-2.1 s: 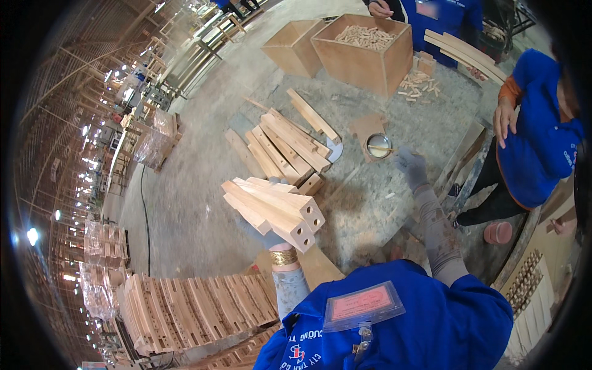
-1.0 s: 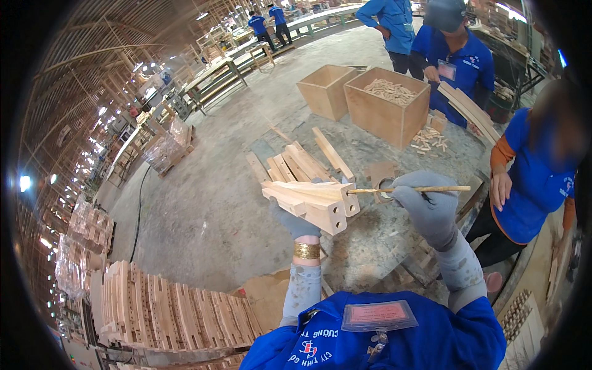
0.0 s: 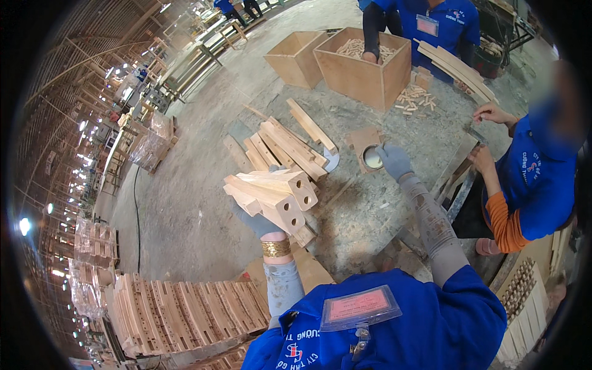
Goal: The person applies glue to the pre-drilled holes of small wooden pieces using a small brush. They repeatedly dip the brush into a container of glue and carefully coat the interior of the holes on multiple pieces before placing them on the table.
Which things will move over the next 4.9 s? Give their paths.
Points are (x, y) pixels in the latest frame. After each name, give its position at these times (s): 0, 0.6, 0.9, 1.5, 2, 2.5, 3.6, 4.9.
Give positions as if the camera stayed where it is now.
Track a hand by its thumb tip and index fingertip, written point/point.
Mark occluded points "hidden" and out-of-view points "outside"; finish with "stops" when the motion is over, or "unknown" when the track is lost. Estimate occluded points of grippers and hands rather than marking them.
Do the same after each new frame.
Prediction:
thin wooden glue brush: (387, 154) (391, 163) (399, 156) (424, 157) (424, 185) (449, 172) (445, 152) (411, 137)
bundle of drilled wooden pieces: (270, 196) (272, 195) (279, 185) (301, 166) (313, 161) (312, 156) (306, 151) (288, 165)
left hand: (246, 191)/(250, 176) (246, 192)/(251, 177) (244, 187)/(254, 170) (255, 168)/(274, 144) (262, 161)/(282, 137) (262, 157)/(281, 134) (257, 153)/(274, 131) (247, 164)/(262, 145)
right hand: (377, 148)/(383, 152) (394, 157)/(389, 158) (408, 152)/(402, 153) (431, 153)/(427, 143) (403, 191)/(405, 183) (457, 165)/(450, 164) (450, 146)/(438, 147) (421, 133)/(413, 135)

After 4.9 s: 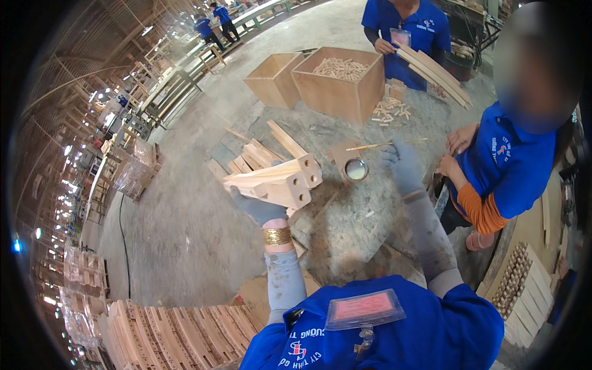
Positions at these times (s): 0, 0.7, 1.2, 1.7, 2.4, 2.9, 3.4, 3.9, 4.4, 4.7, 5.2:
thin wooden glue brush: (388, 144) (406, 175) (410, 154) (365, 164) (372, 168) (385, 159) (385, 176) (390, 186) (383, 210) (404, 185) (382, 198)
bundle of drilled wooden pieces: (274, 182) (290, 178) (277, 179) (261, 199) (263, 197) (268, 193) (268, 193) (267, 194) (270, 193) (273, 191) (274, 189)
left hand: (234, 184)/(248, 164) (247, 175)/(262, 152) (235, 179)/(251, 155) (216, 205)/(230, 182) (226, 199)/(235, 185) (230, 194)/(242, 172) (230, 195)/(243, 172) (230, 193)/(241, 172) (231, 193)/(242, 169) (229, 193)/(245, 166) (229, 189)/(247, 163)
right hand: (397, 139)/(389, 142) (390, 179)/(387, 175) (409, 151)/(399, 151) (356, 161)/(363, 164) (380, 163)/(373, 165) (389, 151)/(379, 154) (372, 181)/(368, 179) (391, 183)/(382, 184) (359, 215)/(362, 205) (404, 185)/(393, 181) (359, 204)/(360, 196)

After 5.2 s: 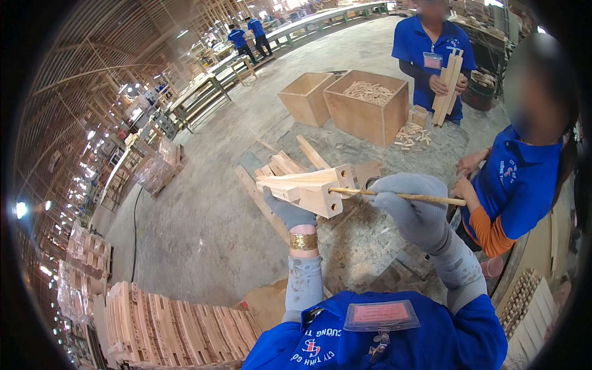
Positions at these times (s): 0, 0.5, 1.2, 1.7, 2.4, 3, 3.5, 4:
thin wooden glue brush: (398, 196) (423, 174) (458, 166) (468, 183) (346, 163) (332, 145) (306, 93) (327, 111)
bundle of drilled wooden pieces: (306, 189) (308, 186) (352, 176) (416, 175) (386, 178) (386, 178) (386, 178) hidden
bundle of drilled wooden pieces: (313, 153) (313, 153) (313, 153) (313, 153) (313, 153) (300, 148) (294, 128) (303, 171)
left hand: (262, 187)/(280, 167) (265, 182)/(283, 162) (323, 165)/(345, 163) (429, 190)/(412, 169) (332, 209)/(337, 198) (336, 208)/(338, 201) (283, 150)/(278, 136) (281, 152)/(279, 127)
right hand: (380, 200)/(381, 193) (433, 172)/(424, 169) (463, 186)/(461, 170) (476, 207)/(472, 195) (340, 179)/(342, 165) (329, 165)/(328, 152) (302, 105)/(300, 94) (327, 151)/(325, 129)

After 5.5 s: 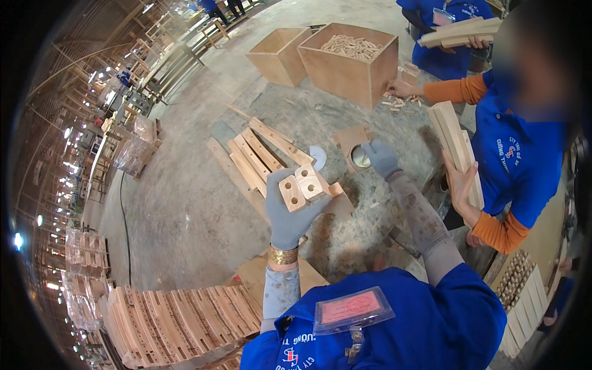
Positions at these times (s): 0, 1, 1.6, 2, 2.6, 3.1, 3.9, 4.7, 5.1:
thin wooden glue brush: (370, 151) (381, 153) (330, 109) (311, 115) (357, 89) (355, 101) (354, 107) (316, 110) (355, 73)
bundle of drilled wooden pieces: (309, 189) (314, 184) (332, 173) (333, 173) (332, 169) stops
left hand: (327, 197)/(293, 173) (333, 194)/(307, 168) (344, 183)/(322, 157) (347, 182)/(324, 158) (347, 182)/(324, 155) stops
right hand: (363, 149)/(369, 151) (394, 152)/(392, 154) (310, 121)/(337, 120) (299, 132)/(327, 127) (336, 89)/(350, 100) (334, 105)/(354, 112) (325, 120)/(350, 124) (302, 127)/(333, 124) (334, 73)/(346, 81)

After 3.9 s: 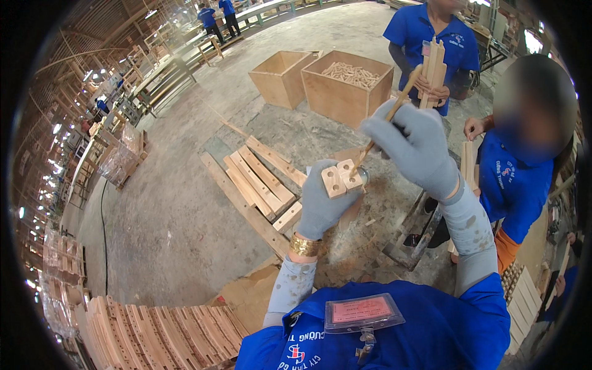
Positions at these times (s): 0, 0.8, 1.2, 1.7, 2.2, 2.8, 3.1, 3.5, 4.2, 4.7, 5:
thin wooden glue brush: (387, 120) (351, 121) (386, 93) (369, 166) (367, 174) (380, 159) (392, 108) (335, 126) (358, 106) (336, 139) (338, 137)
bundle of drilled wooden pieces: (343, 180) (343, 181) (342, 178) (326, 182) (320, 183) (325, 182) (335, 179) stops
left hand: (360, 189)/(339, 167) (360, 189)/(338, 167) (358, 190)/(337, 164) (342, 188)/(316, 167) (335, 188)/(308, 165) (345, 190)/(319, 167) (350, 187)/(329, 165) (355, 186)/(331, 162) (356, 185)/(330, 164) (356, 184)/(333, 160) (356, 183)/(333, 160)
right hand: (365, 129)/(380, 135) (340, 134)/(363, 135) (371, 91)/(375, 99) (361, 163)/(367, 165) (363, 170)/(367, 172) (395, 155)/(391, 160) (396, 92)/(389, 101) (321, 138)/(336, 135) (336, 109)/(352, 122) (329, 154)/(332, 151) (330, 161)/(330, 154)

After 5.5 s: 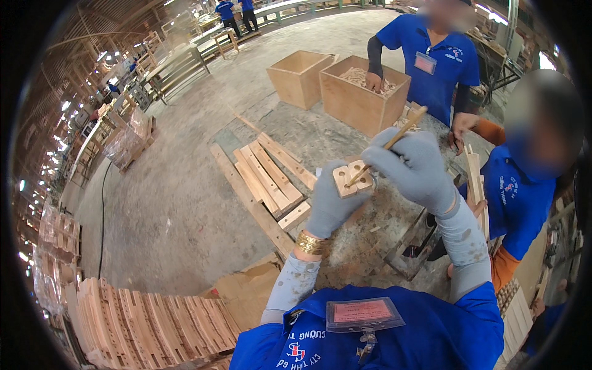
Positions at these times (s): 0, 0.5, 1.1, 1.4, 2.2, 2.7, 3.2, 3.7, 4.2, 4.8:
thin wooden glue brush: (387, 146) (387, 172) (403, 180) (380, 172) (355, 193) (378, 179) (384, 193) (387, 184) (415, 186) (418, 191)
bundle of drilled wooden pieces: (352, 179) (350, 182) (324, 182) (307, 173) (285, 189) (281, 203) (278, 201) (289, 191) (295, 188) (298, 186)
left hand: (371, 191)/(349, 165) (370, 192)/(347, 167) (293, 163)/(278, 147) (233, 148)/(234, 138) (266, 209)/(282, 175) (256, 196)/(269, 181) (250, 193)/(260, 178) (256, 184)/(269, 169) (257, 183)/(270, 168) (260, 180)/(276, 166)
right hand: (371, 157)/(366, 152) (379, 181)/(378, 179) (384, 203)/(396, 177) (348, 213)/(371, 177) (332, 207)/(345, 172) (377, 174)/(381, 180) (382, 189)/(380, 194) (394, 184)/(390, 183) (409, 186)/(409, 188) (401, 196)/(403, 190)

